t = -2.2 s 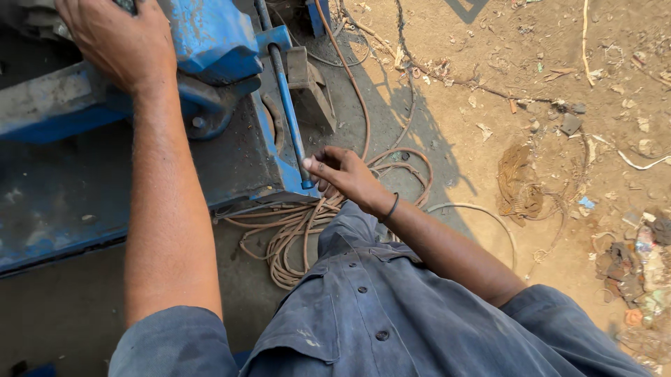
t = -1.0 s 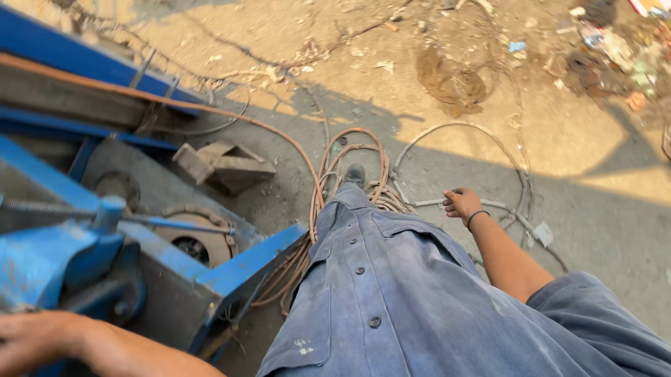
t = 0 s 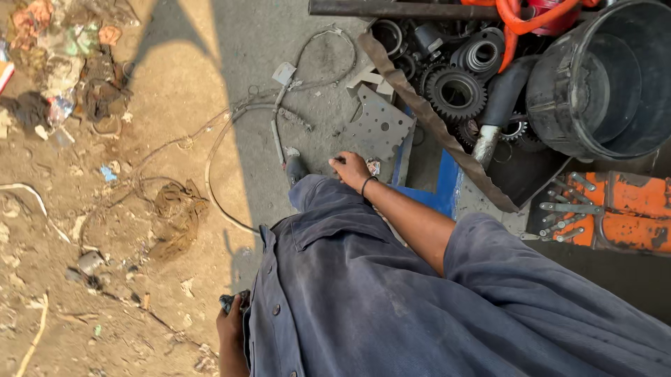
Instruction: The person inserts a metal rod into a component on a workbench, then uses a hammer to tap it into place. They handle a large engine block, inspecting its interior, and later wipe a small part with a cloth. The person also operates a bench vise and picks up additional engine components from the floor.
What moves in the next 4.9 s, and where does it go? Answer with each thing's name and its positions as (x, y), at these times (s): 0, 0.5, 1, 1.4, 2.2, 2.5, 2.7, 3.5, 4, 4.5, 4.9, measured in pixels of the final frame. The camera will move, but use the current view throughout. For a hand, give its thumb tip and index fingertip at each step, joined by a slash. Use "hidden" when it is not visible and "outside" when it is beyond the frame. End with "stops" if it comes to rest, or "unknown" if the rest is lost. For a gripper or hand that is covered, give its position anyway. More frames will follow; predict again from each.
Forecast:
small dark metal linkage assembly: (231, 302) (134, 191) (81, 30) outside outside outside outside outside outside outside outside
left hand: (235, 290)/(238, 294) (136, 174)/(139, 180) (95, 21)/(91, 33) outside outside outside outside outside outside outside outside
right hand: (328, 159)/(331, 162) (287, 40)/(296, 27) (303, 48)/(318, 48) (304, 22)/(316, 29) outside outside outside outside outside outside outside

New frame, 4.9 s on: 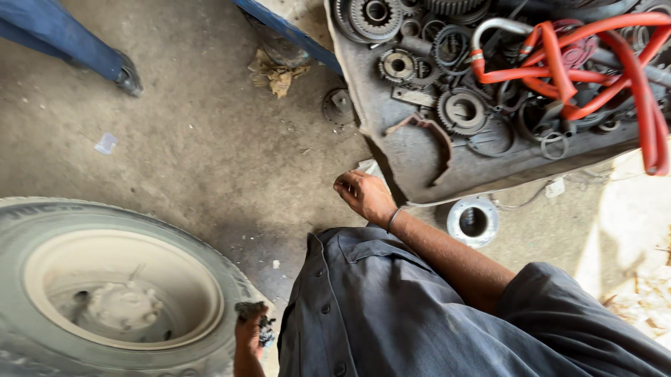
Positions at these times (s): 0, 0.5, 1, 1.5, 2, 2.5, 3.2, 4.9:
small dark metal linkage assembly: (258, 323) (246, 275) (212, 235) (198, 200) (124, 142) (135, 95) outside outside
left hand: (265, 305)/(260, 303) (247, 266)/(251, 267) (216, 225)/(224, 235) (174, 177)/(201, 192) (126, 125)/(135, 134) (130, 74)/(140, 96) outside outside
right hand: (338, 187)/(339, 185) (316, 168)/(319, 166) (272, 89)/(278, 90) (302, 85)/(309, 87) (285, 65)/(292, 73) (279, 39)/(281, 51) (296, 72)/(302, 78) (261, 47)/(261, 55)

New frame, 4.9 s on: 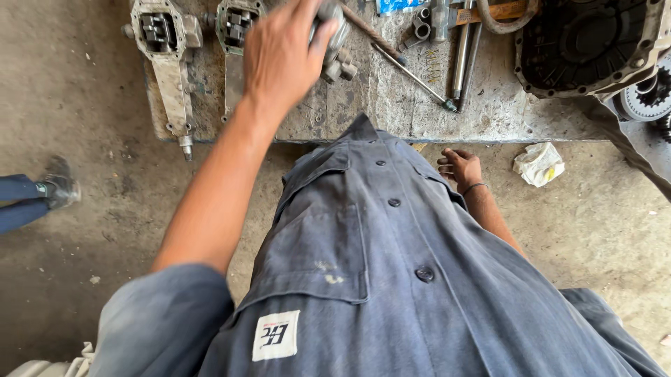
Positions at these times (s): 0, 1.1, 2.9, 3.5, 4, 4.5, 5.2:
small dark metal linkage assembly: (329, 15) outside (217, 30) (219, 13) outside (240, 186) (297, 142)
light silver gear shifter housing: (338, 52) (306, 35) (296, 53) (298, 45) (300, 38) (280, 79) (305, 61)
left hand: (329, 24)/(315, 0) outside (216, 21)/(202, 22) unknown
right hand: (446, 148)/(442, 152) (440, 156)/(436, 160) (444, 156)/(440, 160) (438, 165)/(435, 169) (437, 169)/(434, 172) (452, 165)/(448, 168) (455, 148)/(456, 147)

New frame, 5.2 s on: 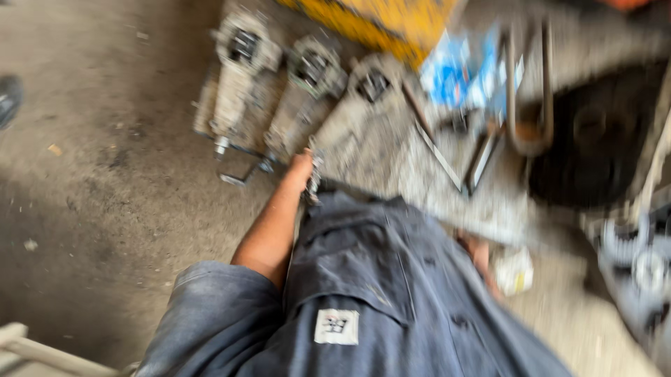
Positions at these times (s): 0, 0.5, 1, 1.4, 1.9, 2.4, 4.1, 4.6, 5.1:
small dark metal linkage assembly: (313, 176) (281, 230) (263, 263) (228, 287) (193, 284) (129, 232) (42, 152) (43, 146) (43, 141)
left hand: (312, 137)/(318, 156) (290, 209)/(268, 207) (257, 251)/(254, 251) (222, 271)/(228, 272) (188, 266)/(195, 270) (123, 214)/(128, 220) (36, 129)/(49, 140) (37, 116)/(43, 129) (44, 121)/(51, 134)
right hand: (450, 228)/(450, 228) (435, 174)/(434, 178) (377, 149)/(378, 150) (217, 212)/(225, 205) outside outside unknown

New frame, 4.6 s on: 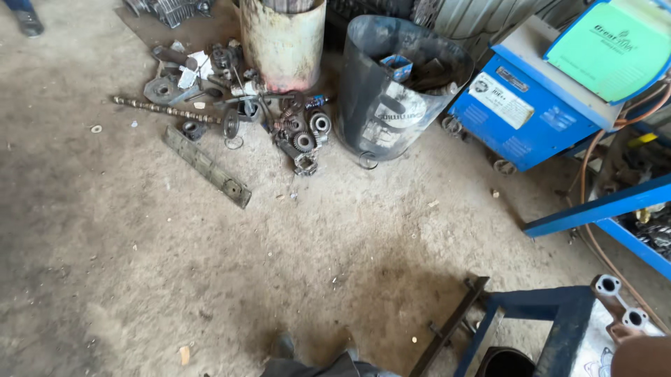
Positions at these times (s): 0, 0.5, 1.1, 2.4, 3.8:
small dark metal linkage assembly: outside outside outside (280, 246) hidden
dark grey gear shifter housing: (297, 157) (297, 157) (297, 157) (297, 157) (332, 168)
left hand: (232, 357)/(220, 364) (238, 368)/(225, 374) (238, 373)/outside (272, 249)/(274, 241) unknown

